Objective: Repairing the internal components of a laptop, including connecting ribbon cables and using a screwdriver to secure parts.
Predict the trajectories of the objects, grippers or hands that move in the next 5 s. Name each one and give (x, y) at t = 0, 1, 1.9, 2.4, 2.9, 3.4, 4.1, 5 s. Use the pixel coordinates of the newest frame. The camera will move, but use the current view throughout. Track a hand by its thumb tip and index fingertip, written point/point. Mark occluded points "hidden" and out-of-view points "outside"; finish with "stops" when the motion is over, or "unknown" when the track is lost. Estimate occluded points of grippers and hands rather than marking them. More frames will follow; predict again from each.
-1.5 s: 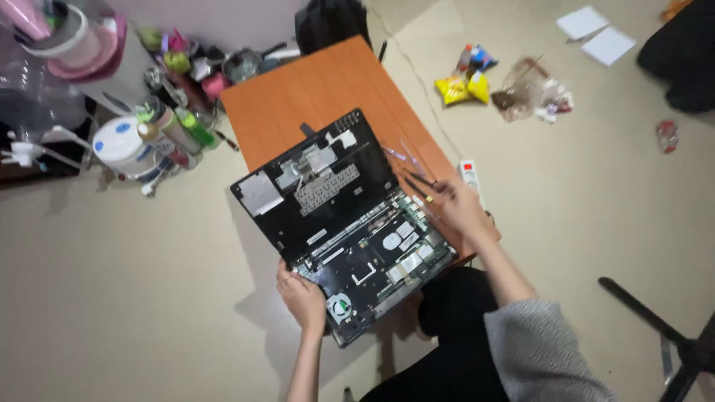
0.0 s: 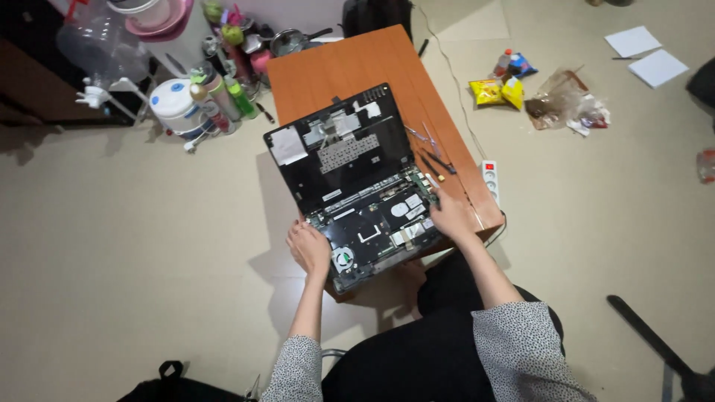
right hand: (431, 208)/(429, 193) (430, 223)/(432, 215) (434, 226)/(417, 226) (423, 213)/(415, 214) (439, 212)/(426, 211) (421, 221)/(423, 224) (421, 232)/(424, 228) (422, 231)/(423, 232)

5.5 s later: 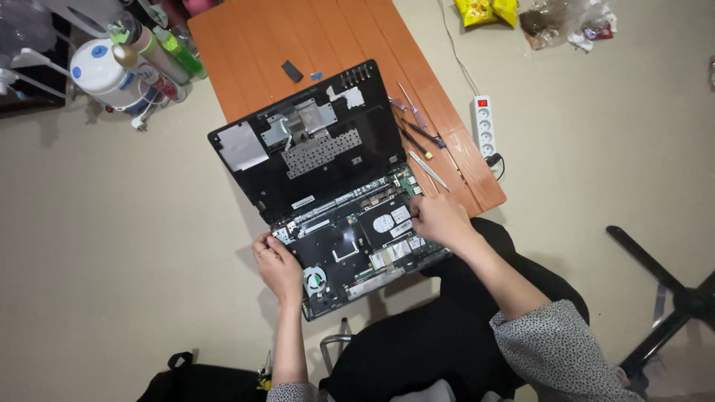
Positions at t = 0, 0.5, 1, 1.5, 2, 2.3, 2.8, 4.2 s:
black screwdriver with yellow cap: (417, 144) (417, 144) (417, 144) (417, 144) (428, 130) (432, 132) (423, 160) (380, 189)
right hand: (416, 222)/(416, 218) (425, 197)/(426, 196) (436, 160)/(437, 154) (428, 158)/(432, 151) (445, 142)/(448, 136) (455, 131)/(453, 128) (432, 145)/(439, 145) (374, 199)/(375, 192)

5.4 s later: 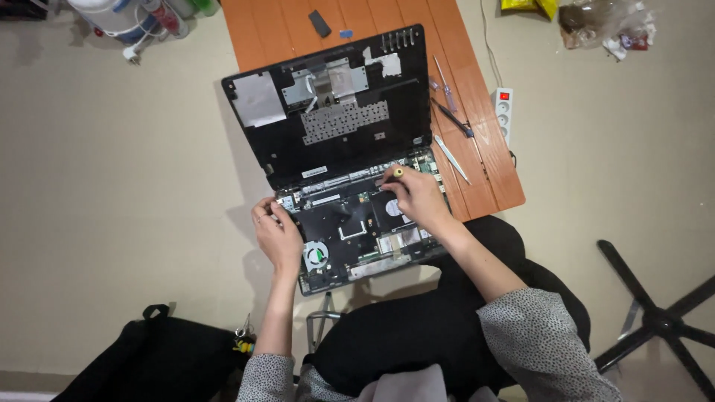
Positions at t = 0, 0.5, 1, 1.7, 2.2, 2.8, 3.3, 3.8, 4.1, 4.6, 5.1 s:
left hand: (274, 205)/(272, 202) (273, 203)/(271, 199) (273, 205)/(269, 201) (284, 206)/(283, 195) (366, 190)/(368, 183) (379, 196)/(381, 184) (381, 193)/(379, 193) (381, 193)/(382, 189) (357, 188)/(380, 176) (371, 190)/(380, 181) (380, 191)/(381, 187)

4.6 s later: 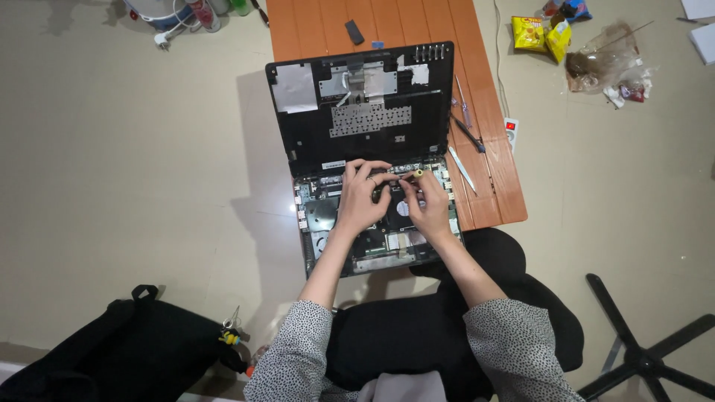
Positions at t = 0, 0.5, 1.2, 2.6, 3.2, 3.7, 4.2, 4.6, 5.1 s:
left hand: (386, 189)/(396, 182) (394, 192)/(396, 187) (395, 192)/(390, 191) (381, 188)/(396, 181) (366, 181)/(382, 169) stops
right hand: (404, 182)/(404, 177) (405, 180)/(397, 181) (401, 181)/(403, 174) (409, 181)/(411, 178) (412, 187)/(416, 186) (409, 183)/(407, 182) (407, 181)/(408, 178) (401, 178)/(400, 181) (401, 183)/(403, 184)

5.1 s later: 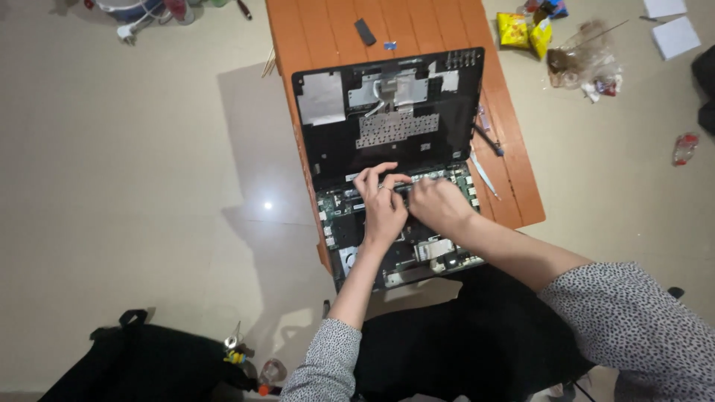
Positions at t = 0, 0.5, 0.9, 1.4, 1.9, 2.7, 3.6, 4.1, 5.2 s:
black screwdriver with blue cap: (488, 138) (488, 138) (488, 138) (488, 138) (488, 138) (488, 138) (488, 138) (489, 146) (516, 122)
left hand: (392, 195)/(409, 184) (392, 197)/(407, 185) (391, 196)/(406, 182) (389, 196)/(404, 180) (392, 197)/(407, 183) (392, 195)/(406, 180) (393, 200)/(408, 187) (411, 199)/(410, 172) (402, 192)/(401, 167)
right hand: (423, 194)/(425, 195) (427, 203)/(429, 202) (426, 200)/(430, 206) (426, 203)/(429, 200) (424, 197)/(426, 200) (429, 201)/(428, 199) (431, 198)/(429, 197) (495, 166)/(498, 149) (529, 140)/(532, 137)

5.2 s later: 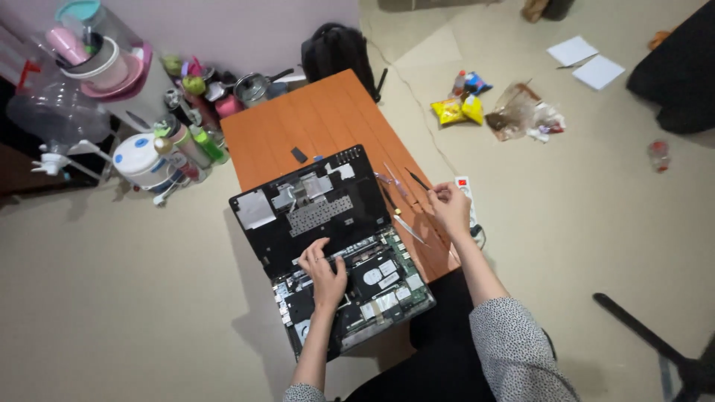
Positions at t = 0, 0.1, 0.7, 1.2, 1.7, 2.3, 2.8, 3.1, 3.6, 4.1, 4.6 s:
black screwdriver with blue cap: (422, 183) (426, 183) (431, 207) (425, 208) (422, 204) (424, 204) (422, 202) (424, 200) (431, 199) (434, 201) (446, 199)
right hand: (430, 193)/(434, 191) (438, 191)/(441, 187) (444, 210)/(443, 207) (434, 211)/(432, 207) (430, 208)/(428, 205) (432, 211)/(430, 206) (428, 209)/(426, 205) (430, 206)/(428, 202) (432, 199)/(435, 193) (445, 193)/(442, 197) (461, 195)/(453, 198)

